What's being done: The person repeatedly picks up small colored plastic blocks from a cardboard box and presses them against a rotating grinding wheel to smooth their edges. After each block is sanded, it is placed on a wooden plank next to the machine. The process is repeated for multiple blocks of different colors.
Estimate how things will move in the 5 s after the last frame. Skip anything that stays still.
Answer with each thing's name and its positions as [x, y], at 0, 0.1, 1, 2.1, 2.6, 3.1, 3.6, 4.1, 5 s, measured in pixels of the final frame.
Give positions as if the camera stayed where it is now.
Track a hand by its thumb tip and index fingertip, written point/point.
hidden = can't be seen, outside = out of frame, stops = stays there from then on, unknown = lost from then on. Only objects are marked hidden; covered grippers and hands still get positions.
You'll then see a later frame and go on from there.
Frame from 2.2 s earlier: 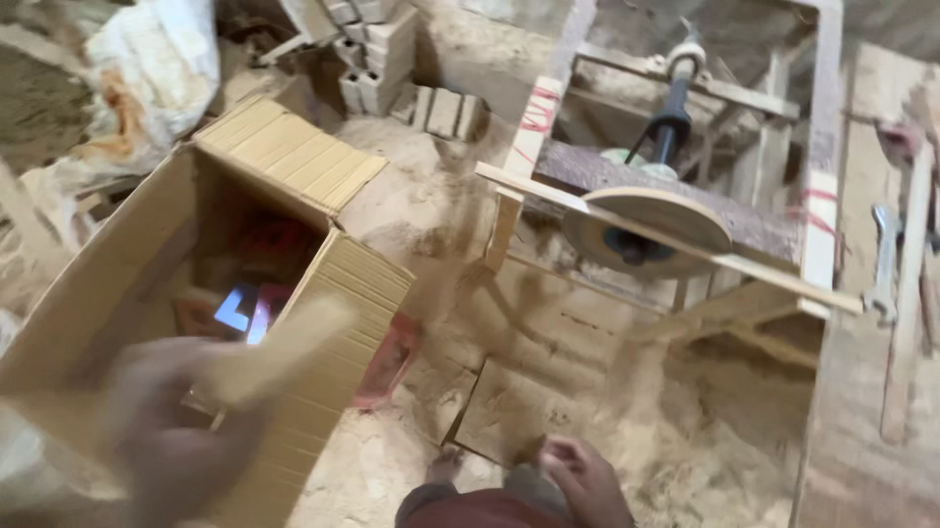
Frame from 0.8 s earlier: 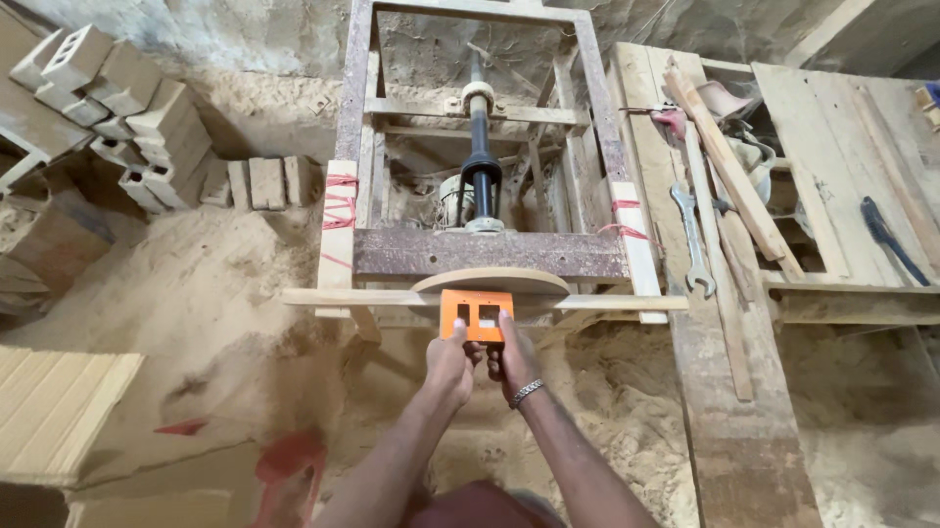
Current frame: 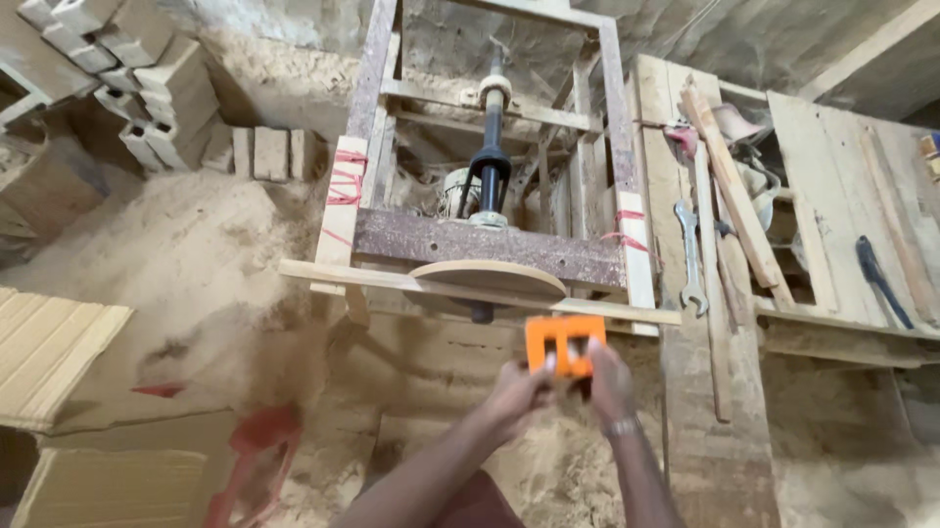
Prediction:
orange-faced block with two cutouts: [566, 345] [557, 403] [500, 314] [460, 299] [532, 312] [474, 385] [461, 315] [525, 315] [484, 345]
left hand: [552, 356]/[554, 364] [537, 397]/[536, 389] [486, 309]/[490, 323] [452, 306]/[463, 312] [531, 316]/[539, 323] [471, 382]/[472, 379] [451, 314]/[459, 333] [519, 310]/[516, 323] [461, 340]/[471, 337]
right hand: [595, 342]/[581, 344] [577, 385]/[575, 393] [520, 307]/[499, 334] [492, 292]/[476, 319] [566, 306]/[549, 333] [489, 378]/[492, 375] [482, 309]/[463, 341] [549, 306]/[528, 333] [518, 343]/[495, 349]

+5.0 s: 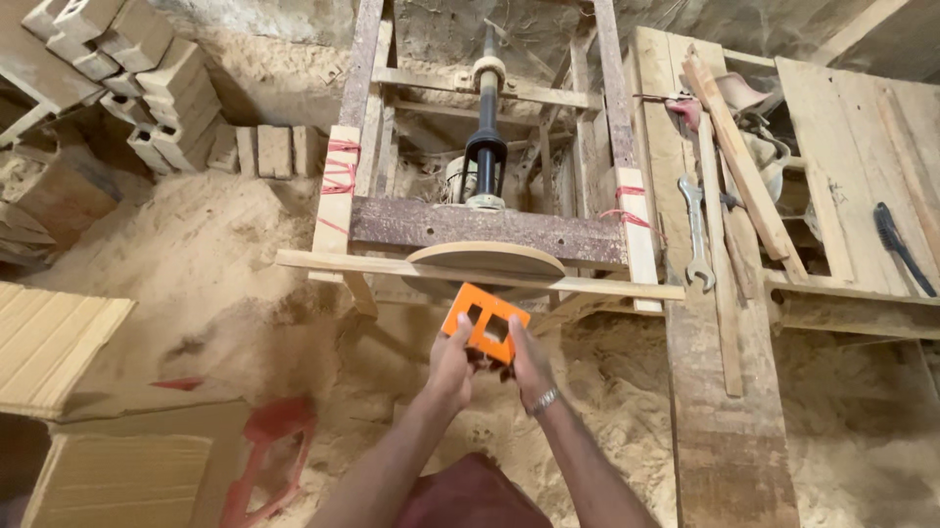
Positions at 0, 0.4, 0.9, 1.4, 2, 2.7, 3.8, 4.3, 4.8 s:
orange-faced block with two cutouts: [485, 323] [481, 294] [478, 302] [459, 354] [465, 346] [443, 305] [454, 351] [471, 299] [450, 302]
left hand: [462, 319]/[472, 316] [463, 292]/[482, 304] [459, 289]/[474, 300] [448, 337]/[452, 328] [426, 357]/[439, 363] [422, 296]/[436, 299] [433, 348]/[435, 308] [450, 295]/[465, 303] [439, 282]/[451, 302]
right hand: [518, 320]/[496, 327] [510, 283]/[495, 310] [504, 292]/[484, 310] [487, 352]/[484, 346] [493, 333]/[482, 332] [472, 290]/[459, 299] [472, 360]/[482, 343] [500, 292]/[484, 299] [481, 305]/[465, 304]

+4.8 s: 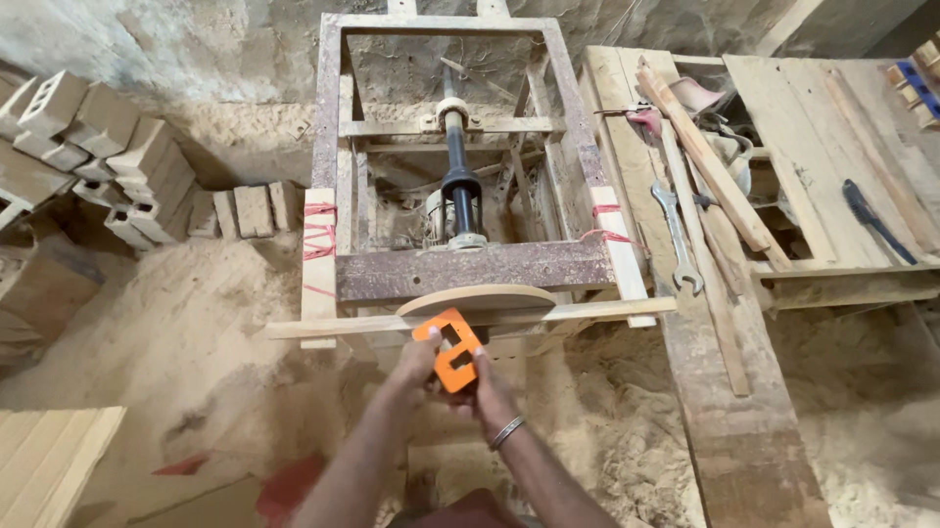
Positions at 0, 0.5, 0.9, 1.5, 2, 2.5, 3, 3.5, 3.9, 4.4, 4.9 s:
orange-faced block with two cutouts: [451, 349] [470, 345] [462, 391] [457, 347] [437, 342] [444, 347] [465, 440] [483, 373] [473, 335] [487, 407] [513, 471]
left hand: [436, 329]/[452, 347] [454, 322]/[471, 343] [452, 389]/[451, 366] [434, 357]/[453, 362] [414, 335]/[430, 359] [420, 339]/[434, 360] [474, 465]/[469, 422] [466, 374]/[474, 373] [455, 331]/[470, 343] [452, 424]/[461, 420] [494, 486]/[497, 452]
right hand: [482, 349]/[466, 349] [499, 340]/[478, 353] [478, 393]/[484, 362] [481, 326]/[471, 338] [467, 336]/[453, 346] [475, 348]/[457, 360] [484, 471]/[492, 412] [516, 371]/[505, 372] [502, 332]/[492, 346] [506, 437]/[525, 405] [531, 524]/[554, 419]

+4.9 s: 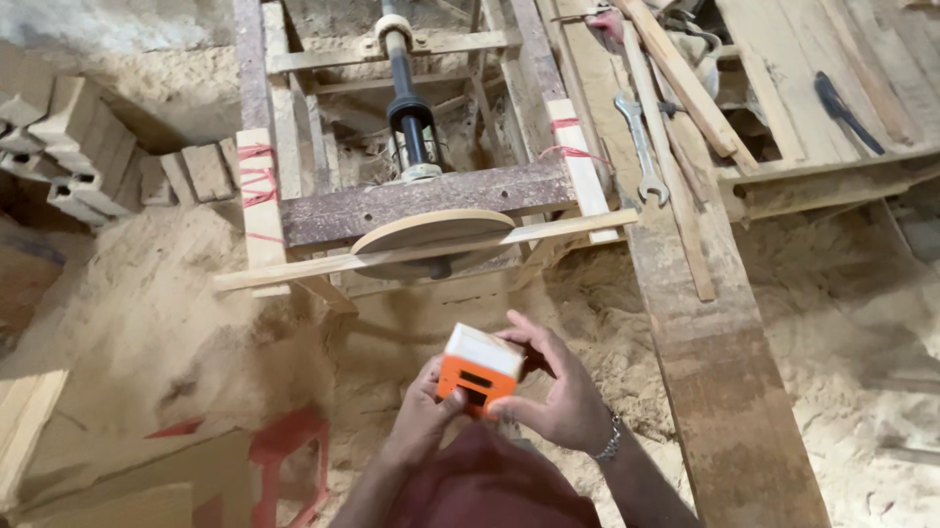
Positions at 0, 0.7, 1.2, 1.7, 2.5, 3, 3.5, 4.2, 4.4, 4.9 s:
orange-faced block with two cutouts: [479, 374] [583, 422] [702, 439] [744, 450] hidden hidden hidden hidden hidden hidden
blue-faced block with two cutouts: hidden hidden hidden hidden outside outside outside [454, 289] [430, 260] [470, 261]
left hand: [466, 392]/[469, 363] [552, 422]/[583, 458] [677, 451]/[697, 505] [711, 445]/[672, 421] outside outside outside [430, 300]/[437, 299] [401, 271]/[417, 271] [442, 266]/[455, 281]
right hand: [490, 412]/[511, 319] [608, 441]/[633, 375] [781, 459]/[741, 426] [752, 459]/[760, 456] [523, 393]/[530, 361] unknown

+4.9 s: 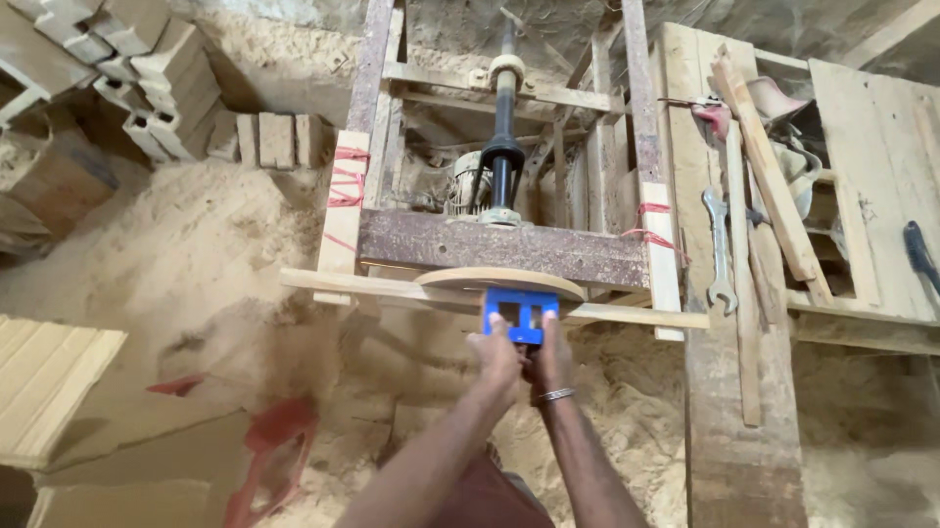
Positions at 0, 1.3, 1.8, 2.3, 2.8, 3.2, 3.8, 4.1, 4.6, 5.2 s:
blue-faced block with two cutouts: [520, 315] [476, 317] [543, 322] [500, 362] [469, 311] [530, 311] [522, 406] [491, 339] [513, 333] [555, 376]
left hand: [493, 314]/[499, 330] [457, 314]/[471, 336] [525, 317]/[525, 331] [483, 365]/[488, 369] [465, 317]/[472, 322] [529, 321]/[537, 334] [511, 423]/[514, 411] [488, 341]/[498, 354] [498, 329]/[505, 342] [549, 375]/[550, 370]
right hand: [552, 315]/[526, 336] [497, 312]/[474, 344] [565, 318]/[545, 352] [525, 363]/[526, 376] [501, 308]/[486, 345] [566, 310]/[551, 345] [538, 386]/[545, 395] [516, 336]/[493, 357] [537, 323]/[519, 352] [571, 361]/[563, 377]

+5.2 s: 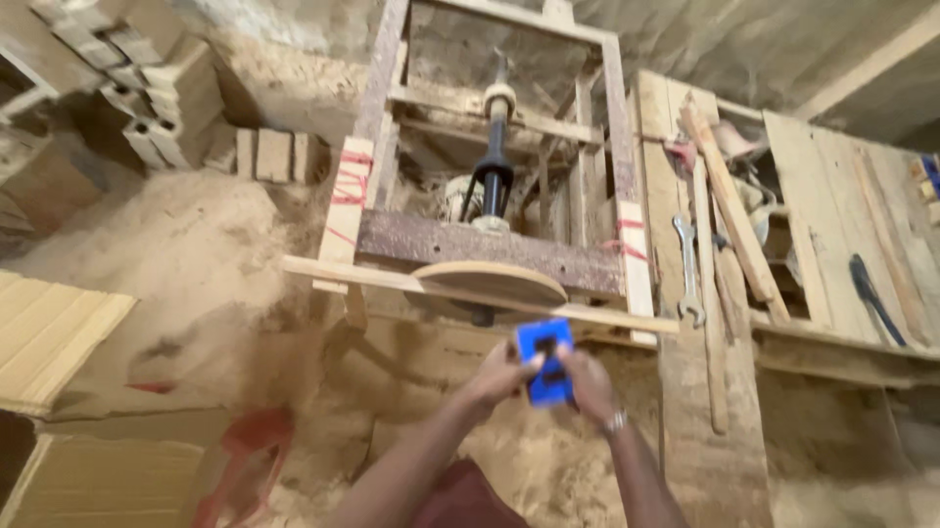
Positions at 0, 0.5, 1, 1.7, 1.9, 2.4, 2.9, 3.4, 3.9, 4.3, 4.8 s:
blue-faced block with two cutouts: [546, 361] [505, 307] [490, 316] [474, 380] [467, 381] [487, 335] [473, 311] [459, 343] [475, 313] [475, 311] [476, 299]
left hand: [541, 354]/[542, 353] [481, 300]/[496, 315] [478, 293]/[485, 322] [466, 358]/[467, 342] [455, 384]/[462, 356] [454, 336]/[470, 350] [451, 308]/[466, 332] [450, 321]/[451, 327] [455, 304]/[465, 322] [455, 297]/[470, 315] [454, 293]/[467, 307]
right hand: [562, 343]/[554, 360] [536, 302]/[517, 327] [521, 317]/[490, 332] [501, 374]/[506, 360] [486, 392]/[500, 365] [514, 322]/[501, 327] [501, 295]/[491, 318] [498, 331]/[488, 338] [503, 304]/[489, 310] [502, 301]/[488, 320] [503, 292]/[490, 310]

